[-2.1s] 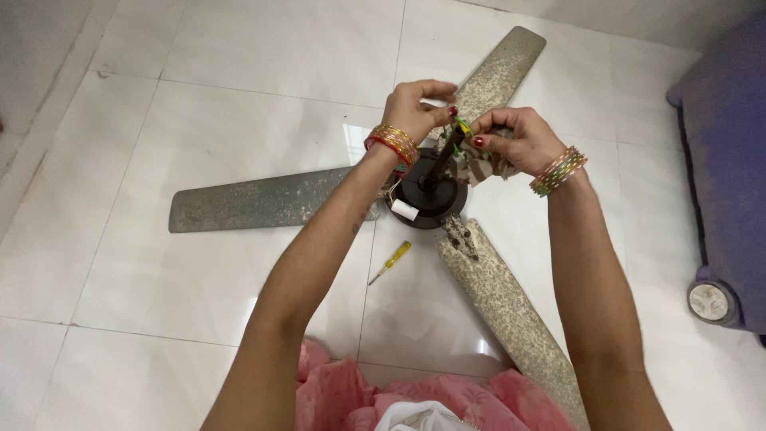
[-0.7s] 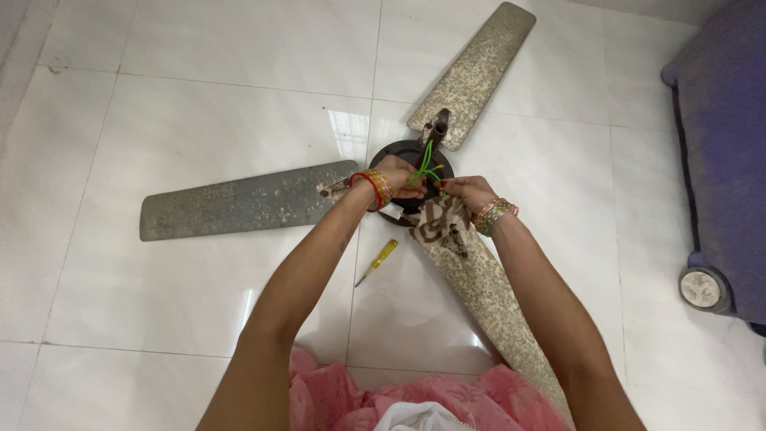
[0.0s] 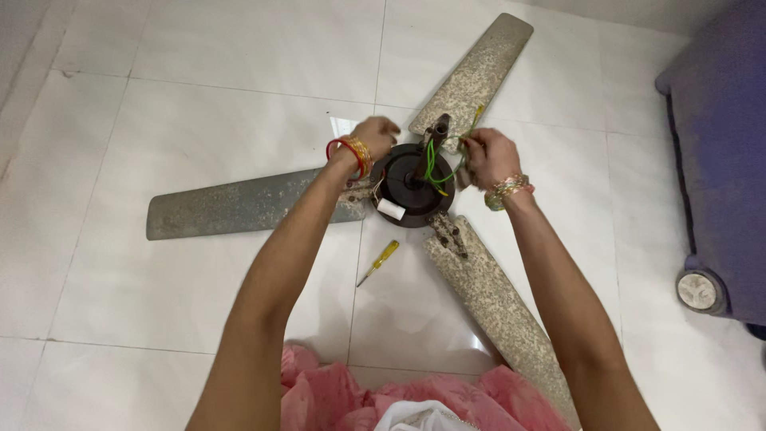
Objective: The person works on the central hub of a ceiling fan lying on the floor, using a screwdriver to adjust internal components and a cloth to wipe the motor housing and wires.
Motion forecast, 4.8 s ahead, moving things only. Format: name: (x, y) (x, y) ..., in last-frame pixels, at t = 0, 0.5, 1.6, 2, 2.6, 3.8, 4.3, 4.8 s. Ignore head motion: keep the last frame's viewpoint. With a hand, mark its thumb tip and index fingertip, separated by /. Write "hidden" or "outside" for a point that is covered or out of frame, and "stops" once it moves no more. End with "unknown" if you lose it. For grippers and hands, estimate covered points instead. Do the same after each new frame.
brown and cream striped cloth: (466, 171) (467, 98) (469, 160) (469, 172) (449, 160) (468, 163) stops
green wire with yellow tips: (445, 162) (435, 145) (463, 113) (462, 121) (459, 102) (455, 118) stops
left hand: (393, 135)/(399, 131) (423, 122)/(433, 109) (430, 105)/(435, 96) (432, 126)/(437, 122) (430, 123)/(442, 100) (439, 117)/(436, 114) (440, 112)/(437, 110) (438, 110)/(436, 112)
right hand: (469, 144)/(465, 145) (446, 129)/(440, 118) (484, 132)/(486, 117) (485, 127)/(496, 112) (456, 115)/(473, 115) (464, 127)/(474, 111) (460, 122)/(464, 116) (480, 126)/(488, 120)

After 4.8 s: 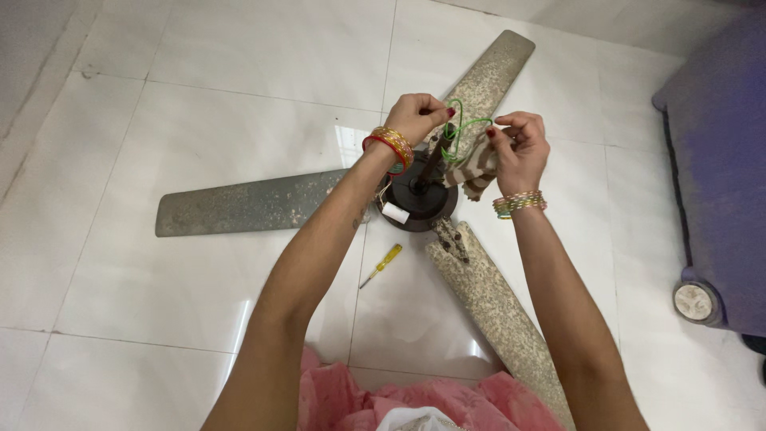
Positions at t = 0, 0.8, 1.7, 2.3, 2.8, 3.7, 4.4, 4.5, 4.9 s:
brown and cream striped cloth: (476, 169) (486, 171) (418, 199) (418, 192) (397, 193) (433, 187) (424, 188) (395, 191) (414, 189)
white cylindrical capacitor: (395, 213) (395, 213) (399, 224) (401, 229) (373, 217) (380, 203) (399, 212) (403, 219) (402, 200)
left hand: (449, 113)/(447, 115) (464, 126)/(461, 122) (391, 198)/(392, 189) (401, 229)/(394, 220) (386, 198)/(383, 199) (386, 199)/(378, 182) (397, 213)/(398, 196) (400, 213)/(400, 196) (398, 195)/(402, 184)
right hand: (489, 129)/(496, 124) (516, 137)/(519, 139) (436, 205)/(427, 194) (433, 205)/(430, 188) (401, 208)/(392, 199) (448, 209)/(441, 199) (439, 201)/(429, 179) (417, 214)/(406, 200) (431, 206)/(420, 188)

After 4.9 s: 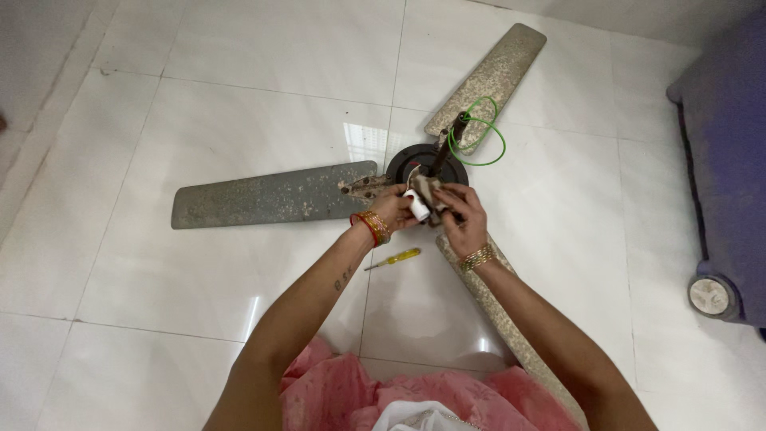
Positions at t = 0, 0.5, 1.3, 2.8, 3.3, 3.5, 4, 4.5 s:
brown and cream striped cloth: (429, 195) (436, 204) (424, 199) (418, 213) (419, 217) (430, 231) (454, 197) (452, 184)
white cylindrical capacitor: (415, 205) (408, 204) hidden (412, 245) (415, 247) (414, 245) (409, 239) (403, 228)
left hand: (411, 199)/(416, 186) (404, 191)/(410, 182) (421, 201)/(432, 197) (417, 265)/(422, 255) (422, 267)/(426, 253) (427, 266)/(422, 236) (430, 247)/(424, 217) (414, 229)/(419, 197)
right hand: (447, 213)/(435, 194) (449, 229)/(439, 221) (435, 229)/(419, 222) (440, 236)/(421, 224) (442, 239)/(422, 224) (454, 229)/(434, 223) (463, 211)/(450, 187) (468, 204)/(457, 180)

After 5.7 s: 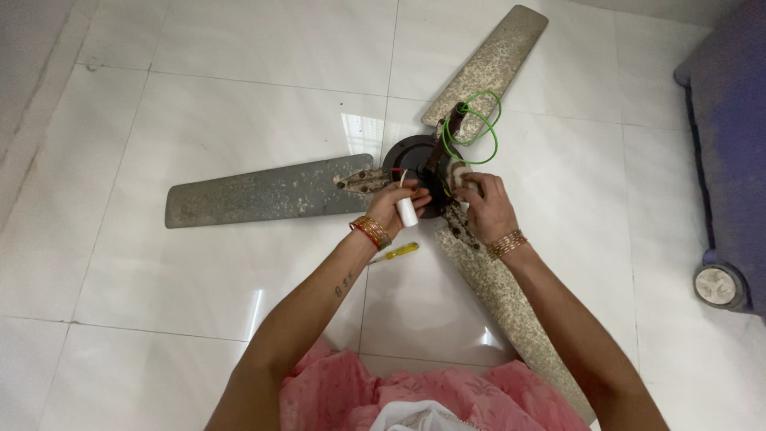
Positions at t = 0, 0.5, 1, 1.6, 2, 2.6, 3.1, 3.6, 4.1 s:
brown and cream striped cloth: (458, 177) (494, 192) (395, 249) (393, 188) (393, 184) (389, 183) (379, 191) (407, 174) (451, 191)
white cylindrical capacitor: (406, 212) (403, 211) (404, 183) (374, 170) (371, 165) (373, 160) (370, 161) (375, 175) (402, 195)
left hand: (409, 190)/(415, 184) (396, 193)/(397, 191) (388, 173)/(393, 175) (374, 160)/(371, 152) (370, 156)/(371, 146) (371, 150)/(375, 140) (366, 151)/(371, 141) (379, 172)/(378, 162) (408, 197)/(405, 189)
right hand: (464, 197)/(454, 192) (506, 208)/(491, 198) (412, 261)/(404, 258) (398, 208)/(386, 197) (386, 215)/(379, 204) (398, 202)/(385, 192) (366, 212)/(366, 207) (411, 208)/(405, 188) (468, 211)/(452, 191)

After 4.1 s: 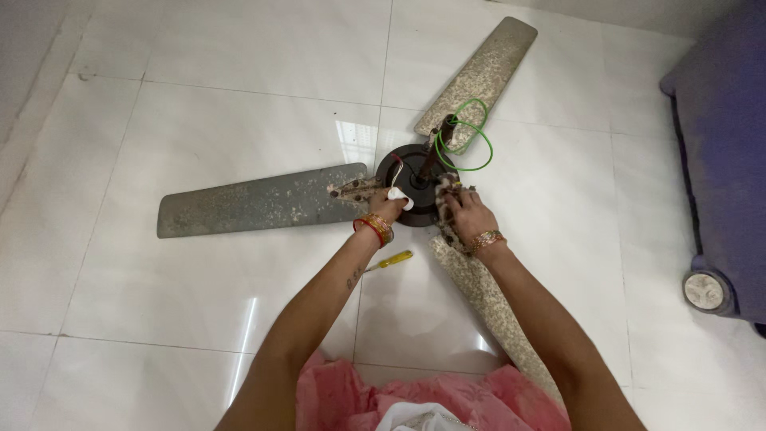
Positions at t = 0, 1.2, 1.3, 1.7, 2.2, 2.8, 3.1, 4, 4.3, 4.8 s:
brown and cream striped cloth: (448, 194) (454, 161) (454, 178) (437, 202) (454, 203) (397, 259) (379, 210) (366, 178) (373, 242) (412, 191)
white cylindrical capacitor: (400, 199) (401, 199) (399, 200) (394, 203) (399, 207) (379, 209) (379, 209) (379, 209) hidden hidden
left hand: (405, 200)/(402, 192) (396, 210)/(381, 193) (393, 209)/(377, 193) (395, 213)/(377, 189) (407, 223)/(395, 192) (401, 228)/(405, 228) (374, 202)/(374, 183) (370, 191)/(387, 173) (369, 221)/(384, 210) (399, 207)/(410, 195)
right hand: (464, 213)/(449, 194) (465, 179)/(452, 166) (467, 191)/(451, 177) (440, 235)/(429, 219) (470, 225)/(457, 216) (412, 252)/(398, 243) (406, 236)/(396, 220) (392, 204)/(384, 194) (385, 219)/(381, 193) (432, 215)/(423, 197)

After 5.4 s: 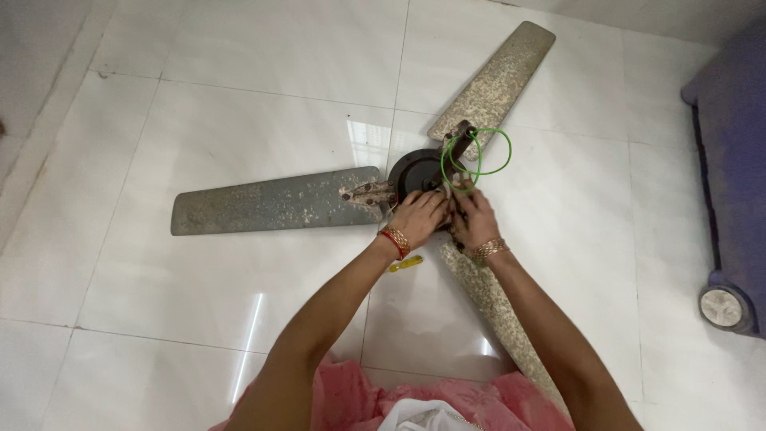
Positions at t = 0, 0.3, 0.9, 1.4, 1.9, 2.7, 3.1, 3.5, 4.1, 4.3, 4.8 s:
brown and cream striped cloth: (458, 198) (443, 232) (426, 224) (433, 209) (439, 241) (426, 230) (455, 195) (432, 228) (453, 239) (451, 242) (445, 221)
white cylindrical capacitor: hidden hidden hidden hidden hidden hidden hidden hidden (448, 194) (467, 172) (473, 179)
left hand: (431, 222)/(442, 205) (423, 257)/(433, 255) (410, 237)/(417, 231) (416, 193)/(428, 162) (426, 207)/(428, 170) (419, 206)/(416, 169) (411, 234)/(398, 211) (409, 228)/(407, 223) (455, 194)/(454, 195) (462, 192)/(465, 188) (433, 232)/(438, 217)
right hand: (459, 216)/(456, 193) (456, 254)/(443, 246) (442, 242)/(433, 224) (442, 230)/(432, 213) (463, 235)/(449, 222) (443, 253)/(435, 247) (450, 219)/(452, 199) (455, 228)/(448, 222) (456, 271)/(441, 264) (455, 270)/(441, 263) (449, 255)/(445, 231)

